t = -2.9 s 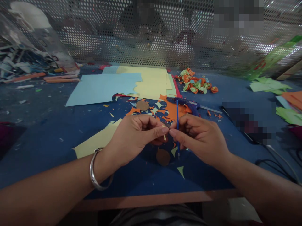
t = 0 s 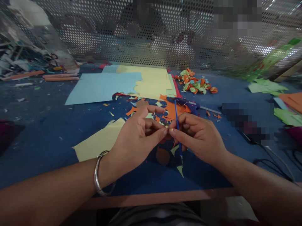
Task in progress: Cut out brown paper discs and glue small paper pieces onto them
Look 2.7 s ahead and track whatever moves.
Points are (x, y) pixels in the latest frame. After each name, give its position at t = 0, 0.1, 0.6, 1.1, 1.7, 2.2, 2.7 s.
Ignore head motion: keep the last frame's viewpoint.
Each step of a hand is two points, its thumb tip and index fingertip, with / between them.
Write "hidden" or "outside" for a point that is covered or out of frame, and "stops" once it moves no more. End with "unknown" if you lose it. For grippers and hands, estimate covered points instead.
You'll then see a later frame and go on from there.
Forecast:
small yellow paper coil: (167, 127) (167, 128) (167, 129) (150, 155) stops
left hand: (172, 129)/(163, 112) (172, 131)/(163, 112) (170, 133)/(162, 116) (147, 145)/(150, 141) (143, 132)/(145, 134) (155, 128)/(158, 123) (162, 131)/(161, 126)
right hand: (169, 131)/(172, 131) (168, 132)/(172, 131) (166, 133)/(171, 131) (169, 131)/(171, 134) (167, 133)/(170, 133) (164, 134)/(165, 134) (164, 138)/(166, 138)

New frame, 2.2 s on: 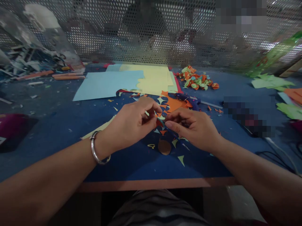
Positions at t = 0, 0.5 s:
left hand: (157, 119)/(159, 115) (163, 121)/(162, 117)

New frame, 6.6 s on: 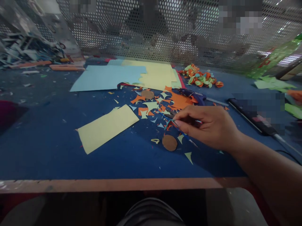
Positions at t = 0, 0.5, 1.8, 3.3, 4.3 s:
light blue and orange paper flower piece: (171, 124) (170, 121) (167, 121) (161, 129) (160, 131)
right hand: (178, 124)/(176, 126) (176, 121)/(175, 125) (172, 121)/(170, 124) (168, 129)/(159, 127) (169, 135)/(162, 132)

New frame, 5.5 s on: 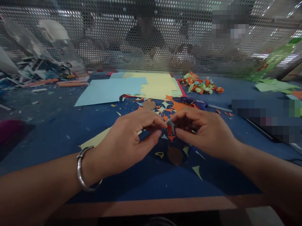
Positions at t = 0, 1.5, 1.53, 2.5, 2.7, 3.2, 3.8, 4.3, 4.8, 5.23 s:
light blue and orange paper flower piece: (171, 129) (169, 128) (168, 128) (167, 133) (167, 132) (167, 130) (167, 130) (166, 131) stops
left hand: (159, 132)/(166, 131) (160, 132)/(165, 130) (160, 131)/(165, 130) (158, 136)/(160, 140) (156, 133)/(160, 138) (154, 132)/(160, 135) stops
right hand: (175, 130)/(172, 129) (172, 129)/(171, 128) (172, 129)/(171, 128) (174, 134)/(170, 136) (173, 132)/(169, 135) (172, 131)/(166, 133) stops

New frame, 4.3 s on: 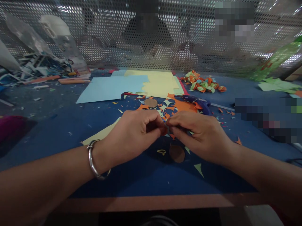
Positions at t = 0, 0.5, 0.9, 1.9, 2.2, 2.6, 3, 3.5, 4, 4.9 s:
light blue and orange paper flower piece: (168, 128) (169, 130) (168, 130) (167, 132) (164, 125) (160, 116) (160, 117) (157, 114) stops
dark blue hot glue gun: (197, 102) (197, 102) (197, 102) (197, 102) (197, 102) (197, 102) (198, 101) (202, 89) (208, 78) (199, 88)
left hand: (161, 129)/(163, 132) (161, 131)/(164, 134) (161, 130)/(163, 133) (160, 133)/(163, 134) (159, 128)/(158, 128) (155, 121)/(154, 122) (155, 121)/(154, 120) (154, 117)/(150, 117) (155, 114)/(150, 114) (152, 118)/(150, 116)
right hand: (174, 128)/(167, 131) (175, 130)/(168, 133) (173, 129)/(167, 131) (171, 130)/(165, 134) (181, 117)/(180, 119) (199, 112)/(207, 109) (200, 111)/(211, 112) (205, 100)/(213, 100) (214, 92)/(224, 100) (201, 111)/(214, 121)

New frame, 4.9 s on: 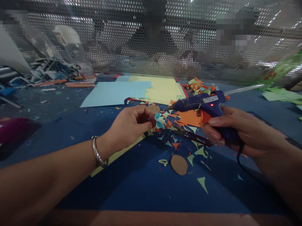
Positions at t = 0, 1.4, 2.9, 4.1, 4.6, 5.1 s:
dark blue hot glue gun: (205, 103) (202, 108) (201, 115) (201, 117) (203, 117) (205, 115)
right hand: (205, 122)/(219, 133) (200, 131)/(217, 144) (191, 132)/(212, 150) (189, 136)/(211, 150) (191, 134)/(210, 149) (191, 132)/(210, 148)

